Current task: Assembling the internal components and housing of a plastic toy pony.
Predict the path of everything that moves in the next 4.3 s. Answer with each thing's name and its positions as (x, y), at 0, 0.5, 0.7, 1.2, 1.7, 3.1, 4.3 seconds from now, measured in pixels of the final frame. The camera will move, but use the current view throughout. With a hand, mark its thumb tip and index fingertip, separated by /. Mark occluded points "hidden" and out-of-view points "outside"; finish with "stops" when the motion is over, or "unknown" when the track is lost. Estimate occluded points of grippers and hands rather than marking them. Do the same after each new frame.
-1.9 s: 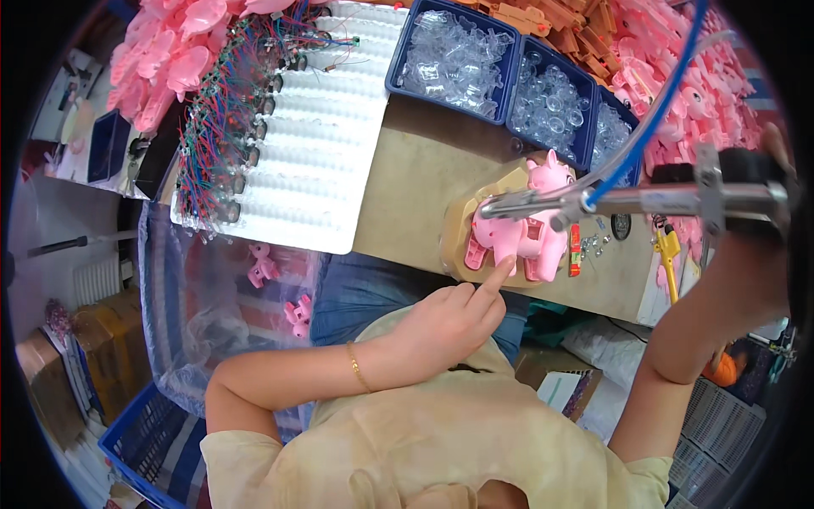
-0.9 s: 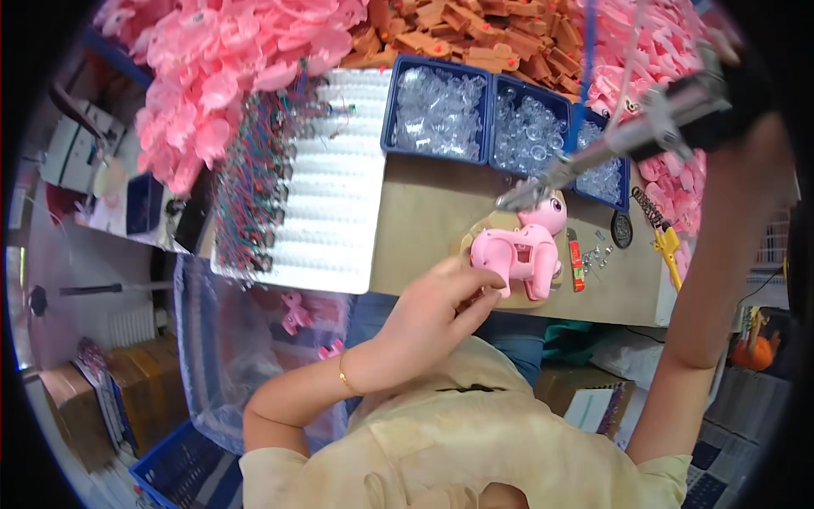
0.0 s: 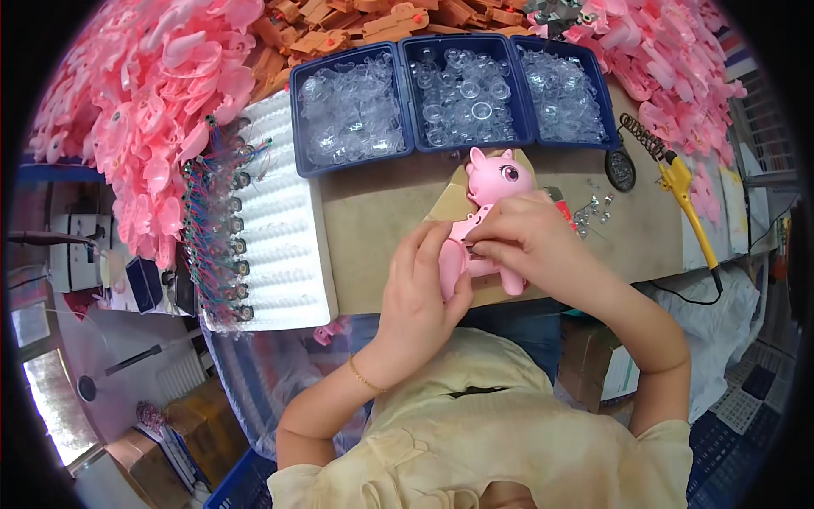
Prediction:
assembled pink toy pony: (487, 227) (482, 216) (486, 209) (494, 222) (422, 258) (415, 265) (413, 264)
left hand: (464, 274)/(446, 218) (457, 289)/(461, 244) (451, 284)/(456, 240) (458, 271)/(469, 206) (364, 280)/(419, 251) (396, 305)/(420, 260) (435, 339)/(420, 261)
right hand: (485, 251)/(480, 239) (484, 287)/(480, 261) (481, 280)/(472, 255) (547, 106)/(550, 100) (550, 104)/(550, 95) (566, 174)/(551, 167) (437, 328)/(444, 255)

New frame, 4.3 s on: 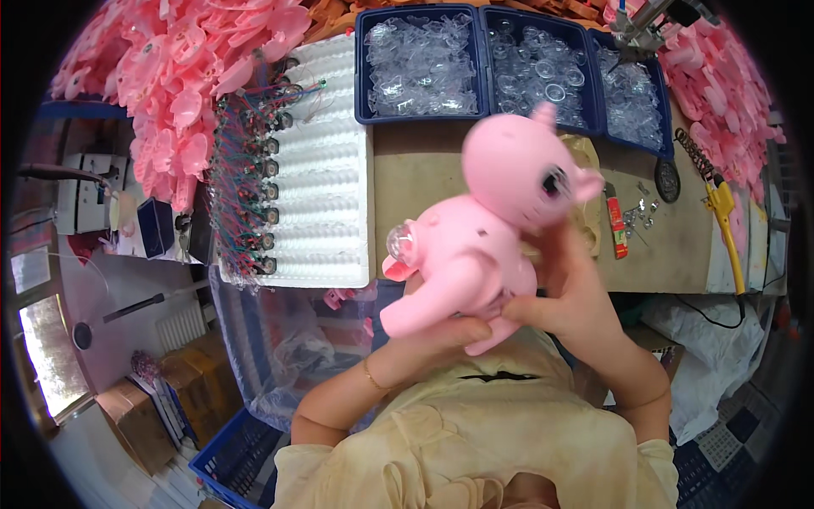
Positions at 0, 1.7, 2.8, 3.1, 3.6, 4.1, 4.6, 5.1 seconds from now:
assembled pink toy pony: (481, 235) (365, 327) hidden hidden hidden hidden hidden hidden
red utility knife: (616, 223) (616, 223) (608, 203) (605, 194) (609, 205) (612, 216) (614, 213) (663, 226)
left hand: (493, 319)/(475, 234) (313, 330)/(342, 278) (575, 191)/(564, 188) (574, 194)/(568, 188) (559, 192)/(556, 184) (607, 249)/(609, 240) (592, 200)/(596, 173) (608, 212)/(608, 200)
right hand: (498, 307)/(511, 231) (486, 343)/(482, 269) (608, 213)/(611, 204) (593, 213)/(594, 206) (595, 200)/(595, 187) (622, 204)/(622, 201) (609, 219)/(613, 219) (659, 228)/(657, 225)

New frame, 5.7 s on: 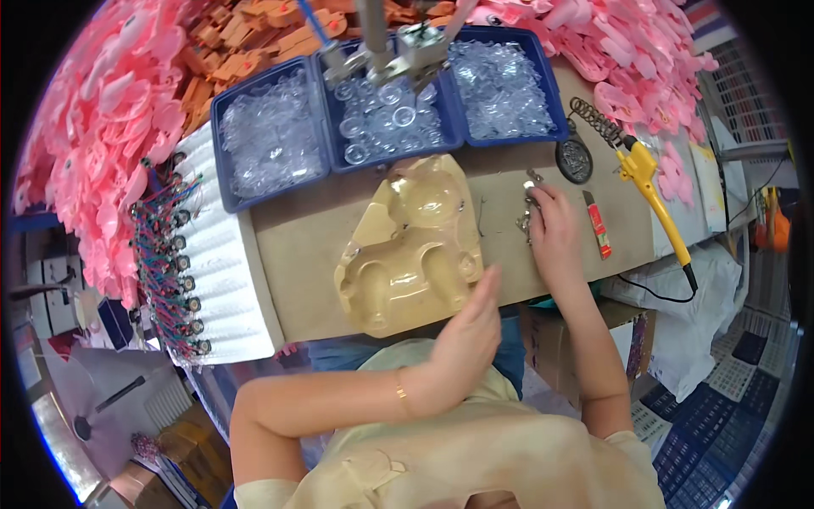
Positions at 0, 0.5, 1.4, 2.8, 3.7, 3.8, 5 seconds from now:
orange gearbox module: hidden hidden hidden (324, 294) (391, 270) (389, 271) (431, 264)
left hand: (484, 331)/(483, 294) (392, 305)/(400, 278) (249, 47)/(253, 26) (290, 282)/(334, 259) (373, 298)/(374, 262) (377, 299)/(378, 261) (421, 308)/(407, 259)
right hand: (535, 210)/(533, 193) (508, 236)/(512, 215) outside outside (447, 263)/(442, 242) (447, 262)/(441, 244) (464, 266)/(452, 229)

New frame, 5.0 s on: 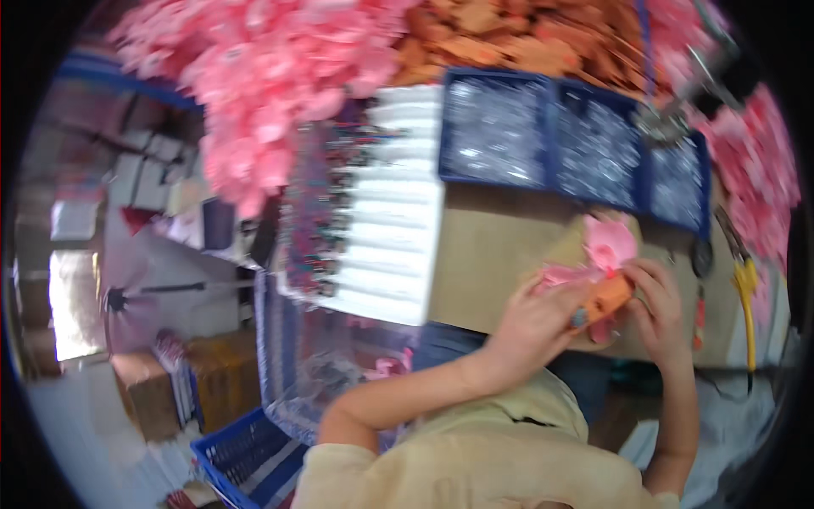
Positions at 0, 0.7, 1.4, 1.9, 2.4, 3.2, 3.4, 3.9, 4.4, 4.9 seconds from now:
orange gearbox module: (603, 299) (587, 292) stops
wire harness with small speaker: hidden (347, 114) (402, 313) (444, 332) (526, 322) (558, 303) (552, 303) (547, 300) (552, 303) (537, 290)
left hand: (568, 334)/(583, 288) (344, 118)/(334, 118) (385, 310)/(390, 296) (433, 340)/(423, 316) (509, 334)/(512, 295) (543, 313)/(547, 301) (540, 311)/(542, 301) (538, 301)/(541, 292) (538, 311)/(539, 297) (536, 310)/(532, 278)
right hand: (623, 311)/(623, 278) (639, 306)/(632, 296) (578, 346)/(570, 336) (488, 297)/(492, 285) (567, 352)/(563, 338) (571, 301)/(571, 289) (578, 315)/(587, 301) (559, 312)/(565, 308) (583, 293)/(591, 275) (569, 257)/(558, 234)

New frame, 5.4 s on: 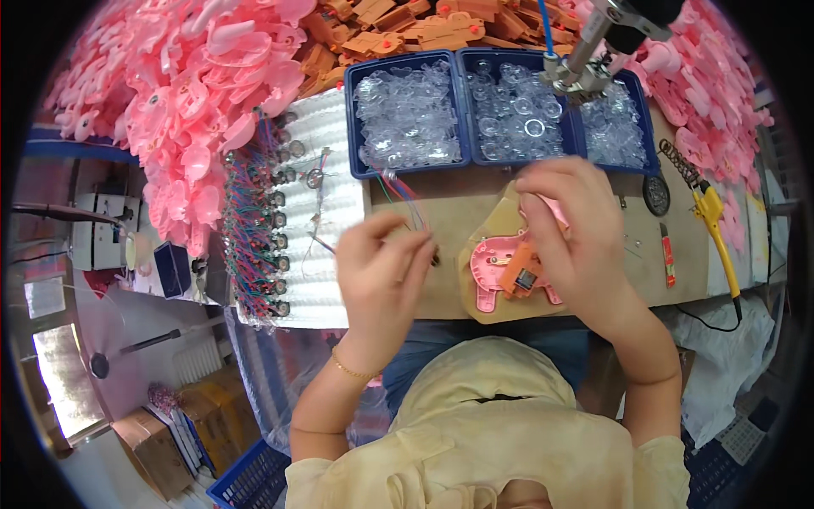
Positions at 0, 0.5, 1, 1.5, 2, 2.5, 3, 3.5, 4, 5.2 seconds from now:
wire harness with small speaker: (420, 232) (458, 236) (468, 247) (469, 258) (474, 274) (470, 285) (472, 284) (482, 293) hidden hidden
yellow soldering gun: (708, 206) (708, 206) (708, 206) (716, 220) (638, 336) (626, 334) (628, 326) (586, 351) (576, 349) (594, 352)
left hand: (428, 248)/(423, 240) (448, 245)/(447, 233) (468, 274)/(472, 262) (503, 289)/(509, 277) (496, 300)/(499, 288) (503, 312)/(508, 304) (501, 313)/(509, 304) (503, 290)/(500, 283) unknown
right hand: (532, 205)/(524, 187) (522, 486)/(531, 471) (690, 273)/(702, 256) (726, 236)/(735, 215) (643, 403)/(680, 344) (629, 403)/(674, 345) (638, 393)/(677, 335) (586, 408)/(620, 370) (581, 394)/(588, 349) (586, 402)/(617, 369)

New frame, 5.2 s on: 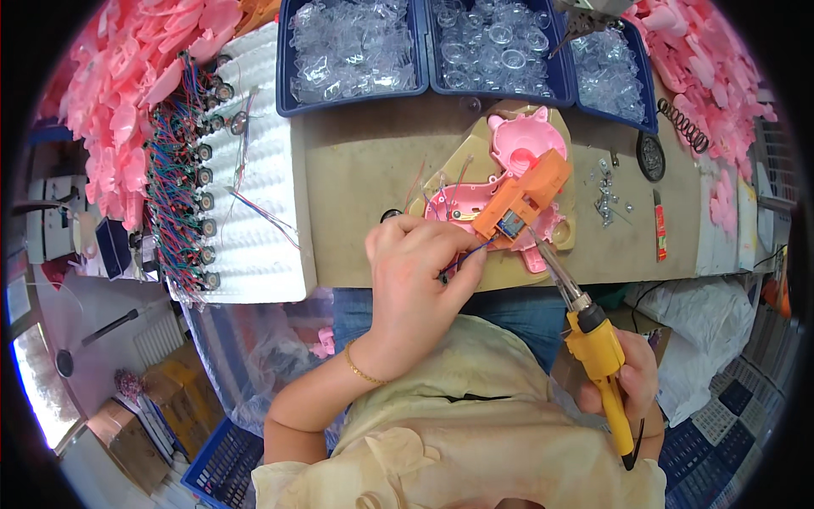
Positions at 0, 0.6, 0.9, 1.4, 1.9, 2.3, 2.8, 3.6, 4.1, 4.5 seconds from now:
yellow soldering gun: (595, 347) (630, 312) (608, 325) (595, 320) (596, 333) (638, 306) (666, 276) (674, 270) (680, 267) (646, 285)
right hand: (571, 395)/(614, 363) (615, 393)/(661, 324) (597, 387)/(651, 331) (593, 377)/(619, 331) (575, 383)/(602, 345) (627, 384)/(669, 322) (649, 362)/(677, 288) (648, 337)/(657, 297) (648, 332)/(657, 293) (625, 348)/(673, 292)

